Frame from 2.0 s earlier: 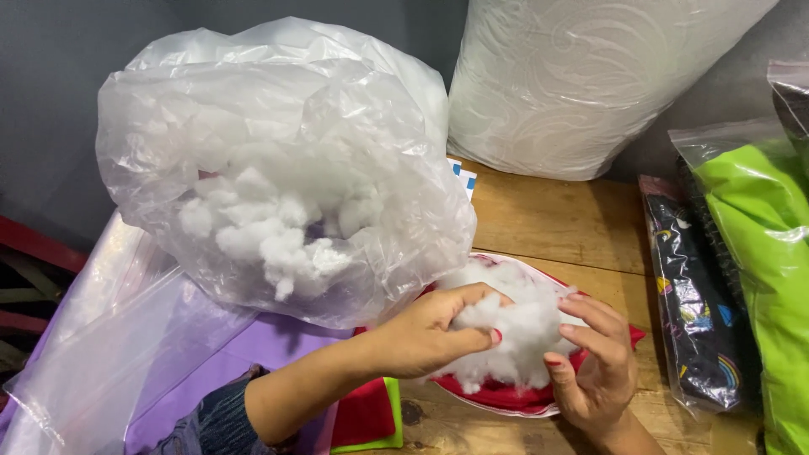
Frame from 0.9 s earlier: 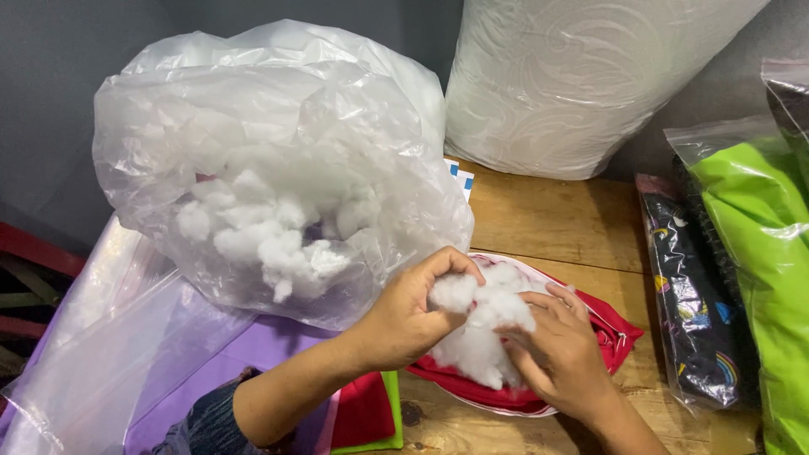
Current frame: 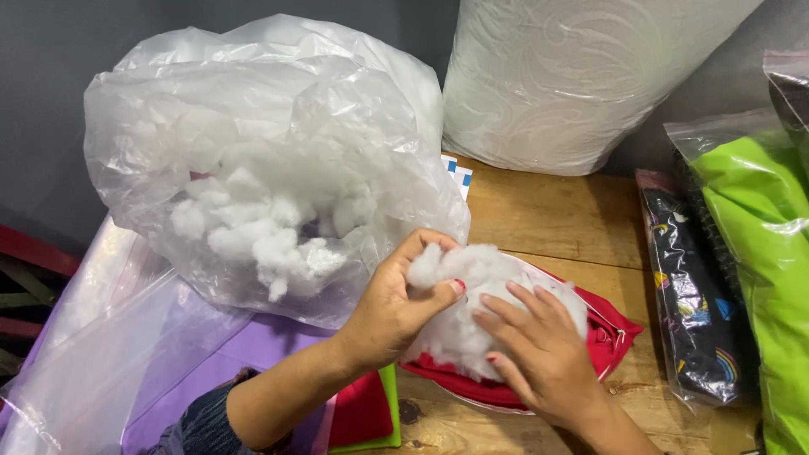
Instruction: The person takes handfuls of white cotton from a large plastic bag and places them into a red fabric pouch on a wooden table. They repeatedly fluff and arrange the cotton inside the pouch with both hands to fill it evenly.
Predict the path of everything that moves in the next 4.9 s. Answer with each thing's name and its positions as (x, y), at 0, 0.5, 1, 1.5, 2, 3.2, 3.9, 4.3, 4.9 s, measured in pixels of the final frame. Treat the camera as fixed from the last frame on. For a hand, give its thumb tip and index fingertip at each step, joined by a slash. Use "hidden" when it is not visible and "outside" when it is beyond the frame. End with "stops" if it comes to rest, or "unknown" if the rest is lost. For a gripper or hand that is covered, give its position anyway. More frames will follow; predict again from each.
clump of white cotton stuffing: (474, 301) (494, 316) (494, 326) (496, 324) (485, 310) (483, 305) (497, 333) (503, 325) (495, 317)
left hand: (459, 285)/(454, 261) (470, 322)/(486, 277) (495, 345)/(504, 309) (482, 333)/(494, 299) (439, 276)/(439, 249) (454, 323)/(476, 280) (493, 363)/(506, 325) (464, 335)/(488, 329) (439, 269)/(433, 258)
right hand: (494, 354)/(485, 320) (524, 356)/(526, 322) (506, 365)/(510, 352) (527, 360)/(526, 354) (604, 331)/(596, 320) (473, 349)/(475, 339) (518, 349)/(521, 330) (546, 338)/(552, 336) (615, 324)/(622, 318)

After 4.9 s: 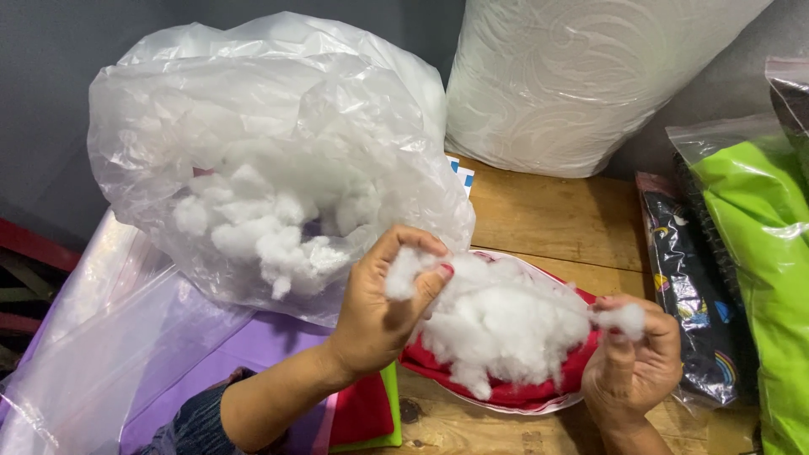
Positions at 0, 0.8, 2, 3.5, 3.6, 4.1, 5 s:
clump of white cotton stuffing: (499, 318) (474, 310) (513, 347) (513, 315) (509, 310) (522, 325) (527, 333)
left hand: (445, 270)/(439, 259) (436, 266)/(432, 252) (490, 322)/(499, 292) (510, 312)/(521, 282) (509, 307)/(526, 272) (483, 316)/(513, 277) (496, 294)/(503, 288)
right hand: (618, 327)/(625, 320) (537, 335)/(524, 318) (561, 361)/(580, 313) (480, 363)/(496, 356) (481, 362)/(491, 345) (530, 366)/(543, 348) (594, 320)/(601, 315)

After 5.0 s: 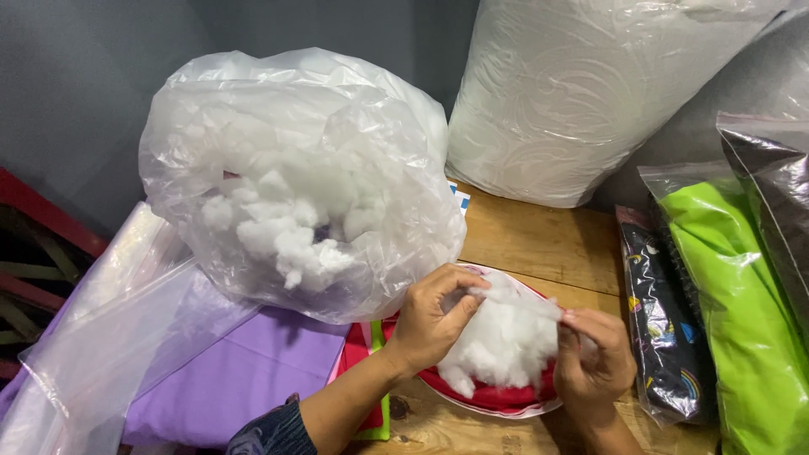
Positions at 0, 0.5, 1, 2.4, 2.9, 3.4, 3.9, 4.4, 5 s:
clump of white cotton stuffing: (506, 331) (489, 333) (490, 332) (493, 329) (505, 334) (498, 327) (496, 325) (491, 332) (497, 330)
left hand: (480, 294)/(487, 289) (478, 298)/(486, 288) (487, 314)/(498, 301) (472, 320)/(485, 271) (496, 317)/(500, 310) (456, 290)/(458, 289) (478, 382)/(489, 333) (470, 331)/(483, 313) (497, 344)/(499, 304)
right hand: (564, 323)/(571, 319) (538, 324)/(530, 302) (535, 337)/(518, 309) (531, 333)/(537, 312) (537, 329)/(543, 319) (572, 309)/(576, 297) (487, 363)/(486, 315) (500, 338)/(499, 308) (490, 356)/(488, 314)

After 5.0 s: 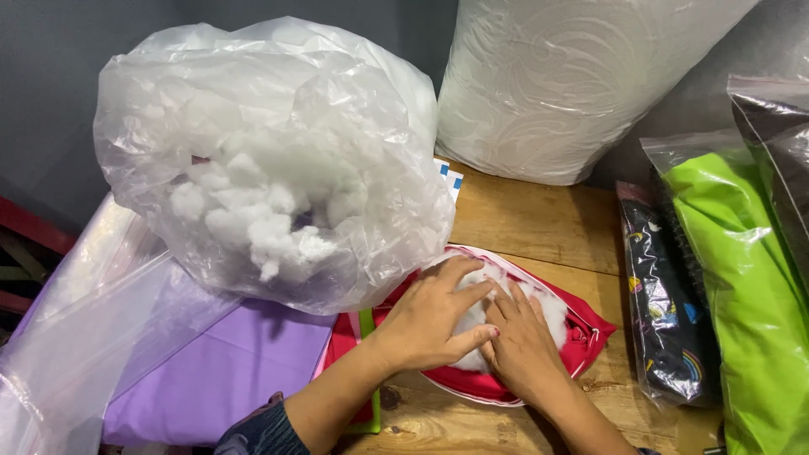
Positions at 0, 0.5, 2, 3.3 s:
clump of white cotton stuffing: (490, 316) (484, 319) (480, 314) (456, 349)
left hand: (489, 332)/(491, 289) (488, 330)/(481, 308) (446, 326)/(479, 293) (279, 280)/(260, 222)
right hand: (485, 341)/(482, 298) (488, 337)/(484, 287) (483, 336)/(482, 292) (324, 327)/(308, 280)

